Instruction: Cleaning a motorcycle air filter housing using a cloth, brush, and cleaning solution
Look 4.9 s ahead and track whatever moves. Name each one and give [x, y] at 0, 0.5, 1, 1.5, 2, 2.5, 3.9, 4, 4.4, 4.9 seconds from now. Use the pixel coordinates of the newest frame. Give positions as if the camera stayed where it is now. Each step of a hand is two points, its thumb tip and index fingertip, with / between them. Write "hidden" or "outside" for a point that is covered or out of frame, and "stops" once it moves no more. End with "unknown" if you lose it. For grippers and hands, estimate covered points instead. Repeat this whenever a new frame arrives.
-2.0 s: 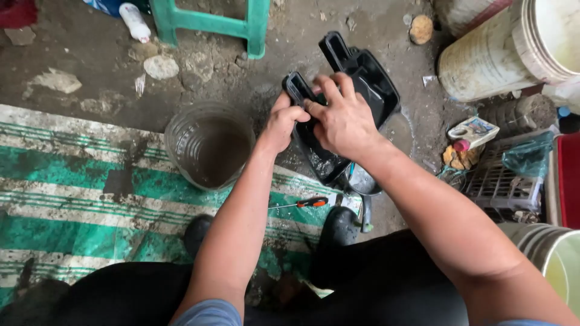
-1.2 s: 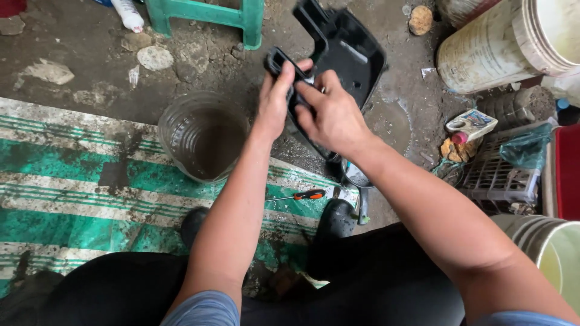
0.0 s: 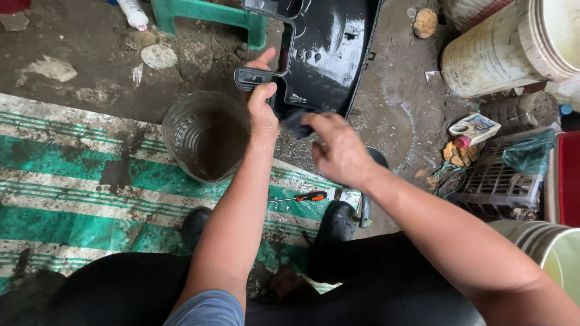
black plastic air filter housing: [322, 50] [325, 46] [333, 46] [328, 54] [327, 56] [326, 59] [308, 72] [306, 68] [318, 86] [339, 91]
dark cloth: [297, 125] [316, 122] [309, 121] [306, 118] [299, 118] [308, 125] [287, 102] [294, 90] [290, 86] [325, 74]
left hand: [272, 88]/[269, 72] [275, 85]/[276, 67] [283, 90]/[280, 77] [281, 91]/[277, 83] [280, 90]/[279, 79] [297, 59]/[291, 54] [265, 73]/[258, 62] [266, 73]/[256, 60] [272, 82]/[277, 80] [290, 84]/[299, 86]
right hand: [321, 148]/[300, 120] [332, 128]/[330, 117] [321, 125]/[316, 115] [293, 153]/[292, 117] [297, 158]/[304, 113] [310, 136]/[314, 132] [294, 142]/[278, 111] [298, 122]/[286, 91] [288, 115]/[282, 87] [316, 87]/[325, 75]

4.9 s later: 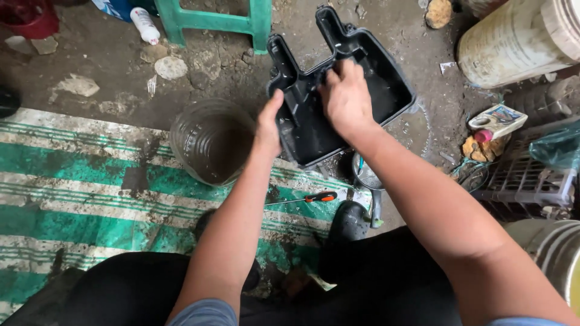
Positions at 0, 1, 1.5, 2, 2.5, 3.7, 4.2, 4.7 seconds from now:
black plastic air filter housing: [340, 93] [341, 84] [341, 85] [330, 78] [336, 77] [312, 78] [320, 86] [323, 88]
dark cloth: [328, 76] [307, 94] [309, 92] [323, 87] hidden [316, 113] [341, 77] [318, 72]
left hand: [289, 89]/[300, 91] [288, 88]/[290, 89] [287, 97]/[287, 93] [271, 84]/[276, 78] [278, 83]/[284, 75] [259, 55]/[248, 57] [272, 70]/[277, 68] [273, 74]/[280, 78]
right hand: [320, 90]/[328, 78] [311, 97]/[316, 78] [301, 98]/[300, 91] [324, 96]/[327, 81] [311, 115]/[305, 75] [317, 122]/[316, 104] [345, 74]/[340, 70] [306, 113]/[311, 84]

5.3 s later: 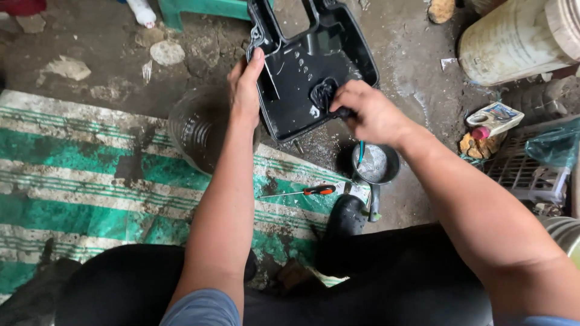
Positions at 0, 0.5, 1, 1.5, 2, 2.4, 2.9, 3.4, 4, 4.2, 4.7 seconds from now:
black plastic air filter housing: [312, 69] [310, 67] [332, 36] [311, 61] [326, 45] [327, 51] [310, 48] [305, 42] [298, 40] [306, 41] [329, 42]
dark cloth: [326, 96] [332, 100] [337, 74] [315, 99] [312, 100] [312, 83] [313, 113] [313, 114] [314, 111] [322, 116] [310, 102]
left hand: [258, 51]/[265, 52] [260, 44]/[269, 54] [238, 72]/[276, 49] [280, 51]/[281, 53] [278, 41]/[281, 44] [278, 42]/[258, 19] [256, 29]/[241, 6] [239, 23]/[226, 3] [224, 25]/[222, 12] [242, 18]/[238, 7] [297, 55]/[297, 51]
right hand: [352, 118]/[332, 110] [356, 122]/[335, 111] [330, 91]/[334, 82] [320, 105]/[313, 92] [305, 94]/[302, 88] [303, 78]/[309, 69] [304, 109]/[302, 104] [301, 105]/[308, 116] [312, 129]/[311, 110] [323, 122]/[324, 120] [306, 114]/[303, 113]

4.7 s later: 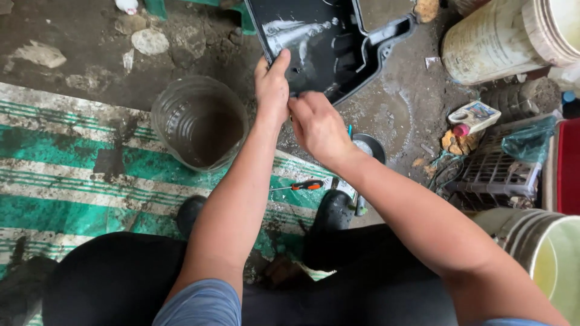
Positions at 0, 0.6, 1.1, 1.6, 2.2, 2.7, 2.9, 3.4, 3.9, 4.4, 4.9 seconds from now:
black plastic air filter housing: [317, 38] [297, 31] [309, 28] [346, 20] [312, 32] [306, 32] [302, 41] [305, 55] [307, 46] [299, 42] [308, 49]
dark cloth: [297, 98] [306, 89] [358, 77] [382, 86] [295, 104] [296, 105] [291, 116] [326, 44] [317, 104] [290, 99] [296, 103]
left hand: [285, 50]/[285, 46] [260, 41]/[261, 38] [279, 58]/[281, 57] [298, 54]/[298, 62] [271, 50]/[278, 53] [269, 53]/[275, 57] [270, 58]/[273, 60] [272, 74]/[276, 70] [276, 66]/[278, 67] [261, 64]/[268, 63] [277, 72]/[280, 72]
right hand: [293, 110]/[291, 109] [308, 88]/[314, 96] [376, 73]/[381, 51] [400, 79]/[400, 62] [289, 132]/[299, 116] [297, 122]/[297, 113] [295, 133]/[291, 119] [325, 68]/[327, 39] [299, 137]/[306, 109] [292, 124]/[282, 111] [293, 100]/[294, 96]

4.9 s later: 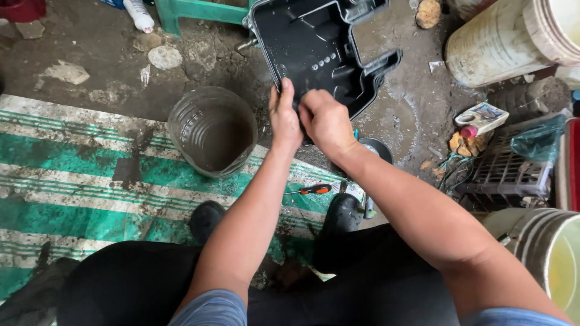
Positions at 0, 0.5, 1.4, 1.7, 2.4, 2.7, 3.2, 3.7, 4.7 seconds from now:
black plastic air filter housing: [314, 59] [345, 72] [326, 71] [312, 59] [342, 69] [356, 64] [326, 50] [342, 71] [345, 85]
dark cloth: [304, 110] [331, 54] [328, 77] [319, 97] [362, 68] [375, 73] [341, 89] [301, 106] [319, 92]
left hand: [285, 82]/[288, 82] [306, 83]/[315, 75] [305, 85]/[302, 80] [290, 74]/[284, 64] [321, 91]/[317, 71] [352, 86]/[334, 44] [292, 77]/[272, 64] [289, 77]/[284, 76] [298, 81]/[286, 79]
right hand: [301, 108]/[302, 104] [330, 62]/[331, 54] [322, 111]/[326, 79] [311, 114]/[314, 109] [340, 88]/[366, 79] [346, 89]/[356, 85] [327, 91]/[329, 90] [308, 110]/[298, 93] [319, 99]/[319, 89]

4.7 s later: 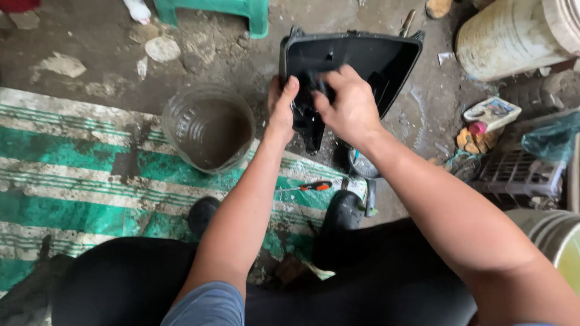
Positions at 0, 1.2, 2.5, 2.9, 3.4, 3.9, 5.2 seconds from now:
black plastic air filter housing: [346, 80] [324, 73] [302, 40] [292, 35] [274, 30] [318, 32] [330, 112]
dark cloth: [318, 88] [352, 78] [328, 117] [326, 99] [329, 118] [384, 74] [371, 43]
left hand: [297, 75]/[285, 73] [295, 56]/[283, 64] [272, 49]/[242, 68] [263, 58]/[251, 54] [242, 59]/[234, 63] [330, 104]/[321, 116] [308, 74]/[298, 62]
right hand: [318, 95]/[318, 84] [353, 75]/[348, 69] [327, 123]/[336, 106] [325, 106]/[330, 100] [310, 100]/[328, 101] [379, 59]/[380, 51] [367, 73]/[367, 30]

